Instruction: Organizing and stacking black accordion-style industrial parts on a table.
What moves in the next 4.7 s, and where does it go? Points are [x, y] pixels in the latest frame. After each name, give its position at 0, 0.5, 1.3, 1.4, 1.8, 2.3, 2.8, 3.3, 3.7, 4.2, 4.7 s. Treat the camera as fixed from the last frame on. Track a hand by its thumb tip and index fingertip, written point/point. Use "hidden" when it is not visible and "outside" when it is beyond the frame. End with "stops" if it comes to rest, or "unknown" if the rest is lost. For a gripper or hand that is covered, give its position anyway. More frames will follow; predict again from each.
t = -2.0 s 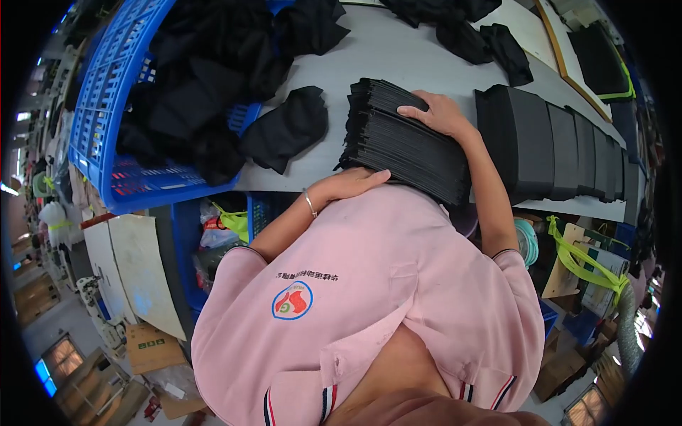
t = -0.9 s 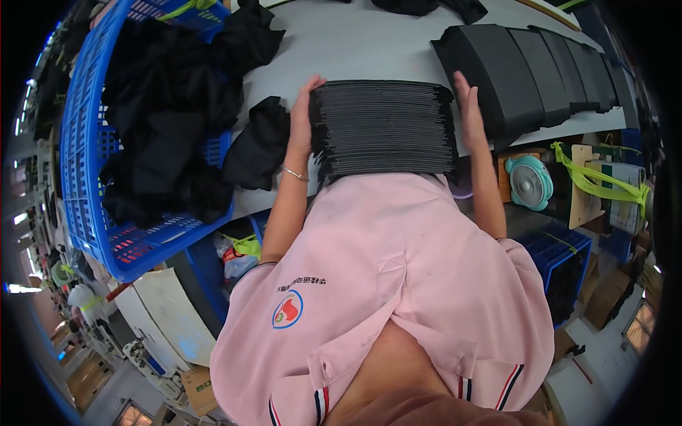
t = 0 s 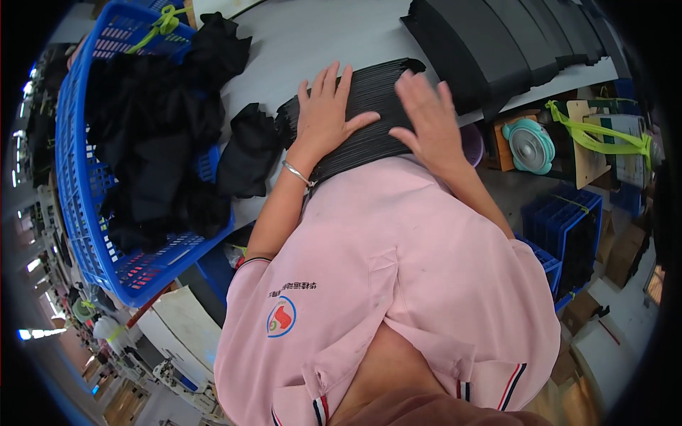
left hand: [376, 120]/[348, 69] [374, 160]/[361, 79] [376, 152]/[358, 80] stops
right hand: [392, 127]/[403, 81] [445, 159]/[444, 146] [437, 171]/[434, 151] [436, 170]/[434, 154] [432, 171]/[437, 168] [425, 168]/[431, 143] [424, 167]/[434, 136] [427, 169]/[437, 170] [428, 168]/[435, 168] [423, 169]/[421, 130] [423, 169]/[419, 133]

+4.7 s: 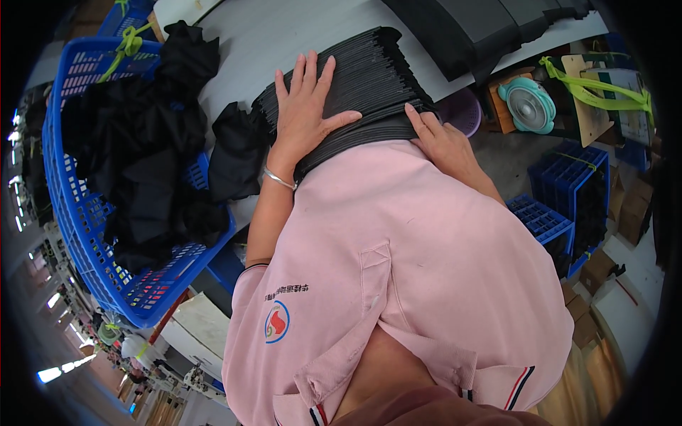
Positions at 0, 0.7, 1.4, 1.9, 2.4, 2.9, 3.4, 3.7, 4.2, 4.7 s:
right hand: [417, 143]/[406, 106] [418, 140]/[409, 108] [424, 136]/[406, 101] [423, 133]/[410, 112] [415, 138]/[406, 95] [418, 132]/[408, 97] [418, 130]/[410, 106] [419, 129]/[409, 106] [416, 129]/[400, 90] [415, 131]/[403, 96]

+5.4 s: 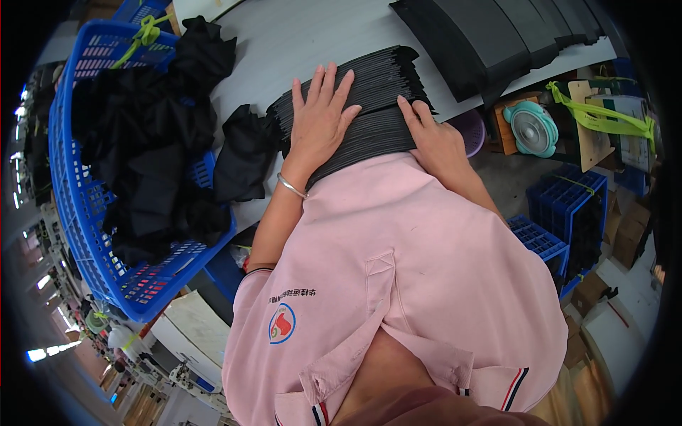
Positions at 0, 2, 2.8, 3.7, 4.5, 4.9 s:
right hand: [421, 140]/[404, 100] [389, 134]/[406, 104] [379, 130]/[398, 86] [383, 129]/[400, 96] [374, 125]/[393, 82] [377, 124]/[396, 90]

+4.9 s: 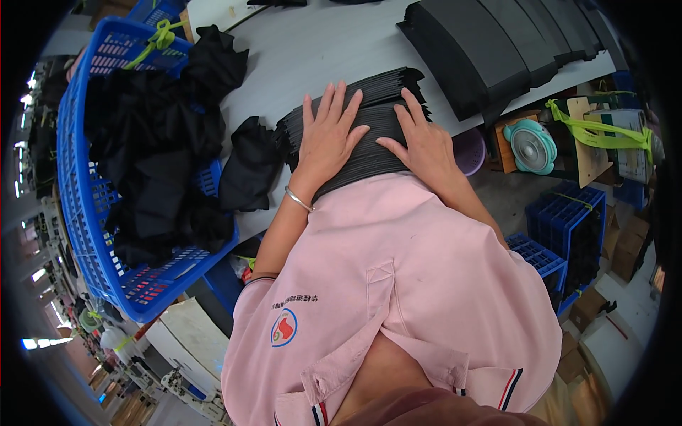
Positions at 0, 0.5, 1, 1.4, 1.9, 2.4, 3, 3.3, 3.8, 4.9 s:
stack of black panels: [357, 128] [356, 128] [356, 128] [356, 127] [356, 129] [356, 129] [357, 129] [356, 129] [360, 128] [379, 88]
right hand: [382, 141]/[401, 108] [378, 138]/[398, 92] [378, 132]/[401, 99] [380, 131]/[400, 103] [373, 129]/[394, 84] [373, 128]/[395, 91] [375, 127]/[395, 94] [372, 126]/[392, 90] [393, 114]/[403, 97] [427, 149]/[425, 145]

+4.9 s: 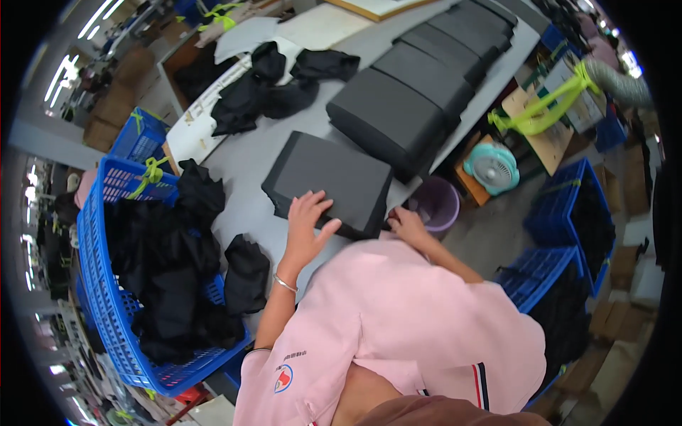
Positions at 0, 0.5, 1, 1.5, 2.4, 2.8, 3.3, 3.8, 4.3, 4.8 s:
black zippered waist bag: hidden [426, 323] [418, 326] [415, 327] [411, 329] [407, 329] [399, 334] [371, 362] [289, 357] [264, 300]
crumpled black fabric piece: [246, 274] [246, 274] [246, 274] [246, 274] [246, 274] [246, 274] [246, 274] [246, 274] [241, 225] [240, 205]
left hand: [334, 221]/[328, 201] [308, 255]/[309, 260] [304, 265]/[304, 272] [324, 264]/[326, 272] [404, 342]/[410, 345] [412, 321]/[423, 334] [415, 335]/[422, 338] [379, 375]/[386, 382] [292, 373]/[295, 386] [261, 311]/[263, 324]
right hand: [392, 217]/[390, 215] [459, 299]/[458, 304] [435, 317]/[436, 321] [438, 237]/[445, 237] [486, 183]/[489, 178] [488, 180]/[492, 176] [425, 178]/[426, 175] [312, 252]/[294, 253] [253, 224]/[247, 223] [319, 226]/[296, 217]

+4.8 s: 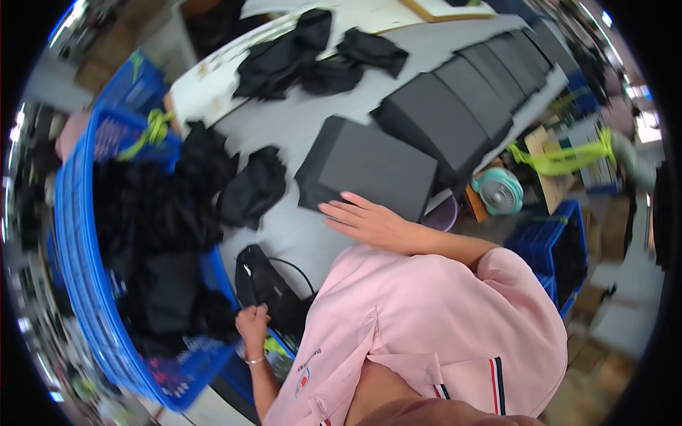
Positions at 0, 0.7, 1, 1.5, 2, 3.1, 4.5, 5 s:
stack of black panels: [368, 174] [382, 177] [383, 180] [376, 153] [370, 154] [382, 141] [376, 78] [375, 76]
black zippered waist bag: [269, 293] [282, 275] [276, 270] stops
left hand: [263, 305]/[264, 317] [269, 256]/[268, 270] [346, 219]/[339, 217] [356, 173]/[335, 167] [304, 151]/[292, 156] [362, 156]/[345, 155] [382, 130]/[342, 118] [384, 134]/[341, 122]
right hand: [353, 230]/[331, 217] [466, 181]/[480, 151] [483, 146]/[505, 127] [487, 137]/[507, 126] [479, 177]/[460, 181] [464, 132]/[454, 107] [472, 7]/[479, 7] [476, 14]/[482, 16]

